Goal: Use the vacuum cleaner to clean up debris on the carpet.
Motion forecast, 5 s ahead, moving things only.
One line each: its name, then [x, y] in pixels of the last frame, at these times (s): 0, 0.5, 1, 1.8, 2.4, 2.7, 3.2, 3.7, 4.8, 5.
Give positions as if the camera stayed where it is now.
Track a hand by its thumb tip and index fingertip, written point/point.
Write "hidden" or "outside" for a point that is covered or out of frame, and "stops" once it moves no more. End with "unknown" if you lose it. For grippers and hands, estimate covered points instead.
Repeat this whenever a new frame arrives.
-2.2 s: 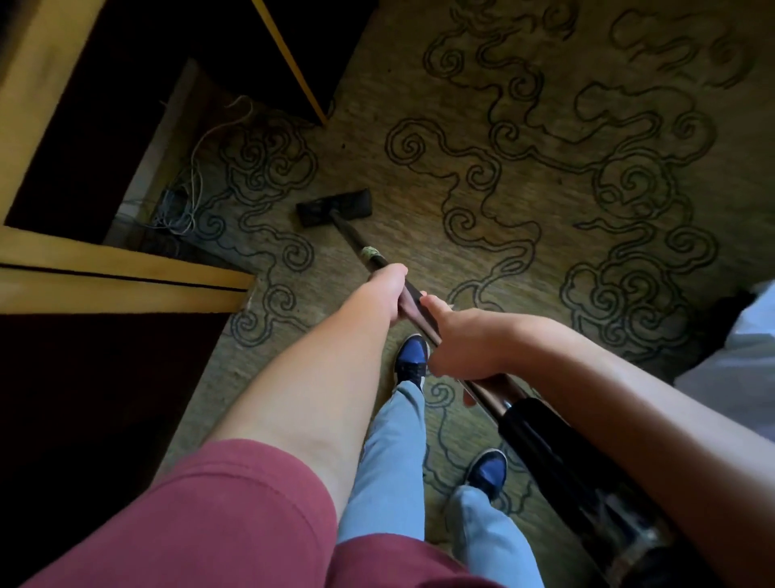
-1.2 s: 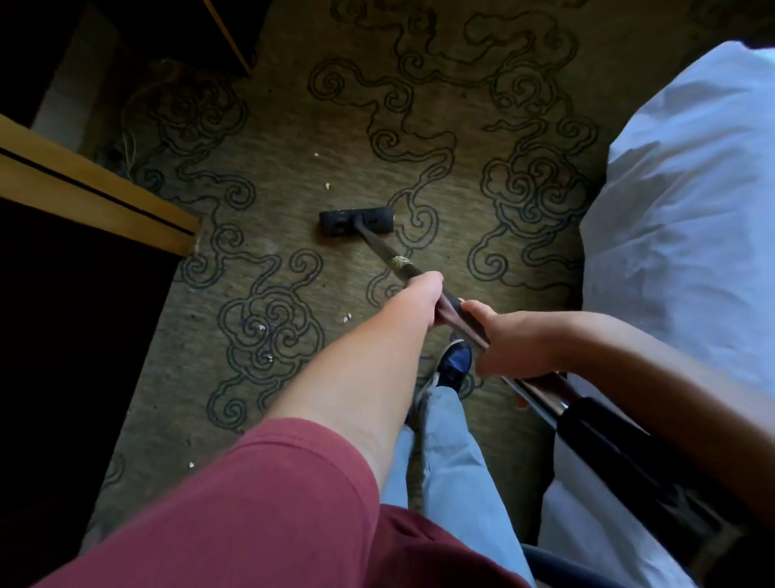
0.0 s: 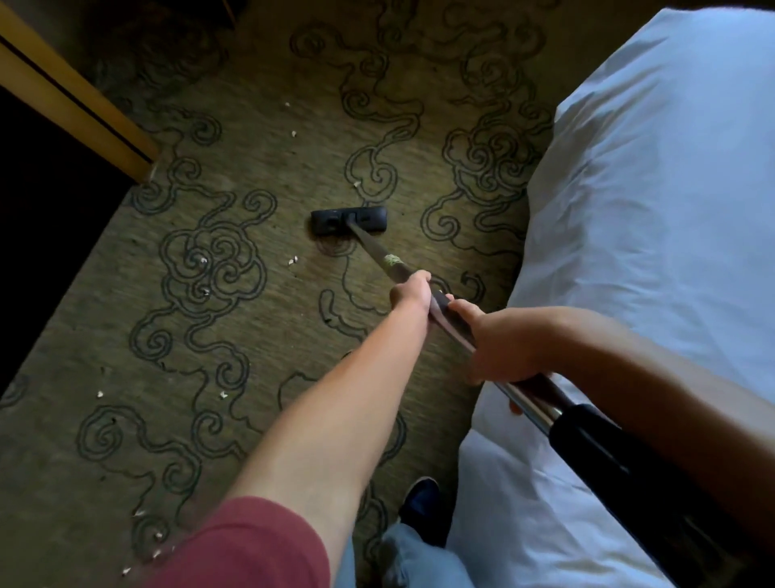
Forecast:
vacuum wand with black floor nozzle and hose: [443, 310] [368, 148] [313, 39] [354, 95] [431, 217] [437, 229] [373, 150] [298, 50] [397, 148] [428, 199]
left hand: [434, 282]/[430, 292] [364, 132]/[363, 153] [313, 38]/[317, 66] [356, 91]/[358, 100] [423, 198]/[425, 212] [427, 210]/[422, 228] [371, 140]/[368, 158] [305, 47]/[304, 65] [394, 142]/[393, 153] [422, 185]/[420, 197]
right hand: [469, 374]/[450, 293] [371, 156]/[366, 108] [303, 26]/[309, 9] [365, 88]/[359, 53] [466, 236]/[445, 181] [473, 246]/[448, 188] [382, 147]/[378, 103] [283, 31]/[296, 1] [414, 144]/[408, 104] [451, 214]/[442, 162]

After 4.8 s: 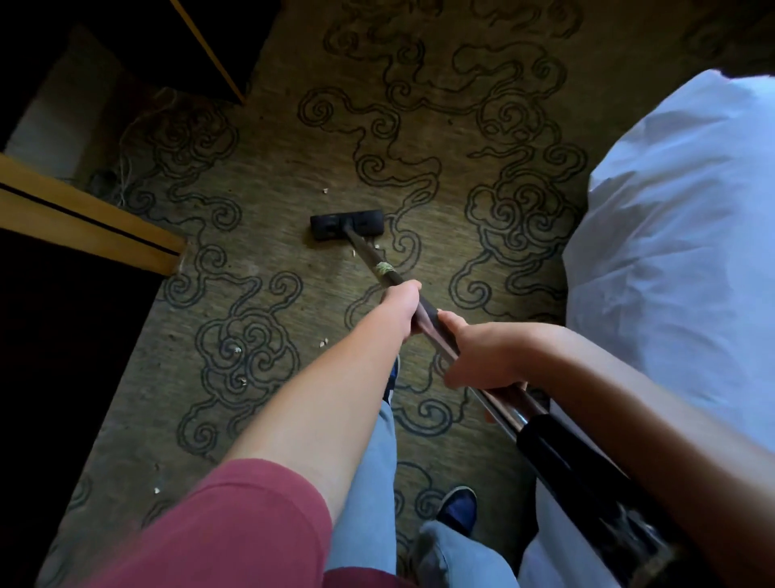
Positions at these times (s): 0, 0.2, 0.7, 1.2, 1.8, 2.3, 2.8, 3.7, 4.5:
vacuum wand with black floor nozzle and hose: [430, 323] [469, 381] [519, 472] [465, 400] [365, 218] [335, 219] [342, 350] outside outside
left hand: [422, 289]/[421, 296] [456, 337]/[456, 347] [500, 412]/[491, 417] [455, 353]/[445, 359] [365, 198]/[359, 209] [342, 198]/[334, 208] [345, 311]/[339, 317] [297, 584]/[301, 572] outside
right hand: [455, 375]/[441, 301] [504, 459]/[484, 368] outside/[544, 469] [496, 476]/[477, 384] [363, 240]/[367, 190] [325, 242]/[336, 197] [335, 409]/[340, 331] outside outside

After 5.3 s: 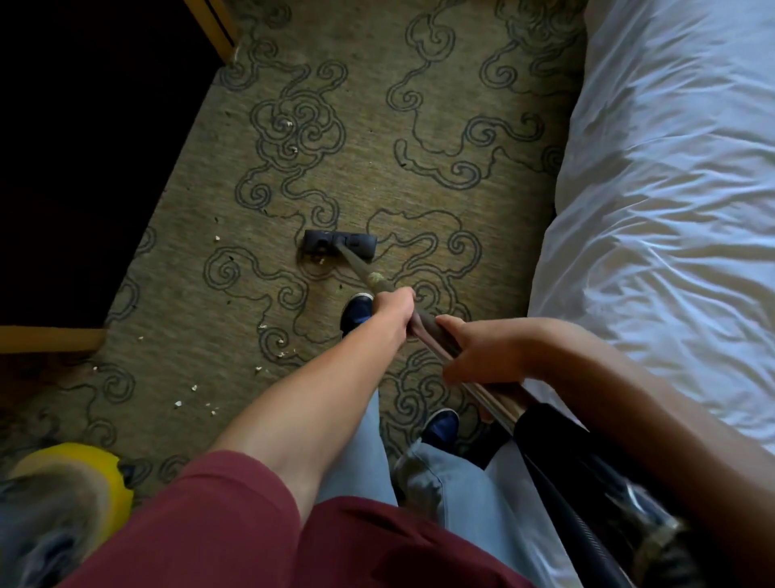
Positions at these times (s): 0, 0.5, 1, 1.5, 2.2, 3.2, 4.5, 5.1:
vacuum wand with black floor nozzle and hose: [427, 327] [421, 189] [384, 108] [379, 189] [416, 369] [376, 324] [309, 116] [371, 197]
left hand: [411, 296]/[408, 304] [415, 173]/[414, 180] [387, 95]/[383, 109] [382, 168]/[375, 182] [410, 328]/[407, 335] [371, 292]/[368, 298] [312, 106]/[314, 118] [373, 179]/[372, 188]
right hand: [446, 376]/[432, 311] [421, 199]/[421, 174] [373, 110]/[378, 92] [365, 199]/[385, 157] [429, 437]/[424, 373] [384, 371]/[382, 309] [295, 110]/[307, 101] [367, 212]/[373, 177]

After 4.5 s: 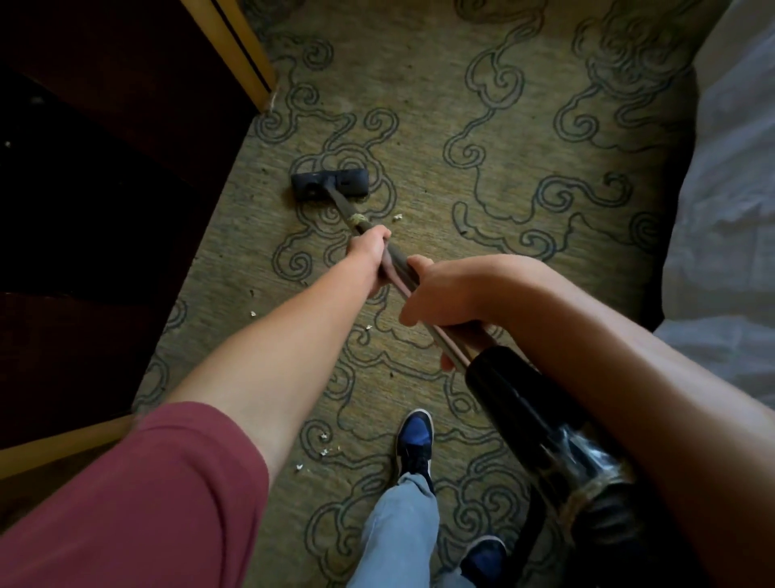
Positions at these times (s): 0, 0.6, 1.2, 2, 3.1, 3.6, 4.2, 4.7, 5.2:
vacuum wand with black floor nozzle and hose: [398, 269] [495, 408] outside [494, 442] [397, 276] [433, 405] outside outside [479, 479]
left hand: [393, 235]/[390, 240] [481, 349]/[475, 353] [553, 519]/[544, 520] [476, 376]/[466, 377] [397, 243]/[395, 255] [428, 348]/[426, 360] [495, 545]/[489, 548] [504, 558]/[490, 547] [461, 410]/[451, 417]
right hand: [404, 312]/[410, 275] [534, 520]/[518, 417] outside [534, 565]/[515, 471] [415, 322]/[407, 250] [464, 500]/[450, 393] outside outside outside/[497, 475]

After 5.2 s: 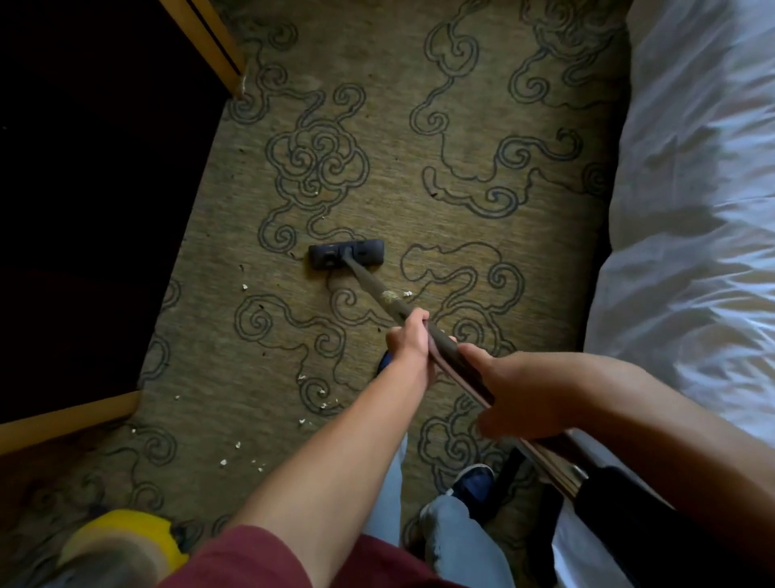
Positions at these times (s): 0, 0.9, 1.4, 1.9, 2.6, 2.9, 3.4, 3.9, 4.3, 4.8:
vacuum wand with black floor nozzle and hose: [446, 353] [356, 250] [421, 385] [509, 549] [514, 541] [428, 404] [342, 254] [370, 371] [300, 451] [259, 499]
left hand: [433, 315]/[426, 325] [357, 227]/[356, 237] [417, 344]/[415, 351] [492, 478]/[486, 478] [493, 458]/[484, 461] [422, 350]/[422, 356] [352, 216]/[353, 228] [376, 328]/[373, 338] [310, 401]/[309, 402] [263, 443]/[266, 443]
right hand: [475, 421]/[453, 331] [370, 284]/[366, 226] [450, 461]/[439, 376] outside/[544, 564] outside/[556, 564] [457, 501]/[450, 406] [346, 292]/[348, 232] [384, 437]/[376, 352] [294, 545]/[297, 462] outside/[237, 515]

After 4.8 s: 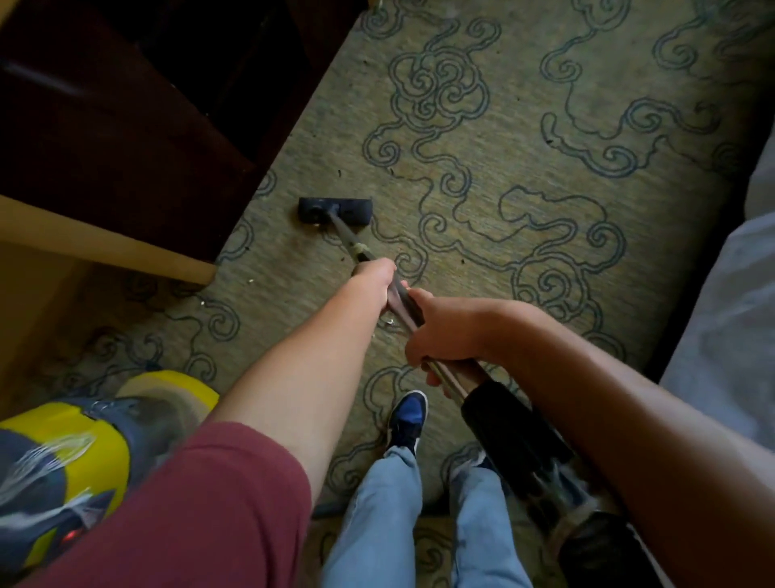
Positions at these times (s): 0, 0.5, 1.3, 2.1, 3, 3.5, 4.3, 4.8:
vacuum wand with black floor nozzle and hose: [403, 303] [425, 426] outside [485, 461] [484, 477] outside outside [526, 557]
left hand: [397, 272]/[397, 275] [410, 375]/[406, 382] [582, 578]/[575, 575] [467, 406]/[466, 416] [463, 418]/[459, 418] outside outside [503, 482]/[505, 500]
right hand: [412, 354]/[400, 292] [456, 528]/[429, 416] outside [521, 557]/[505, 467] outside/[496, 475] outside outside outside/[549, 560]

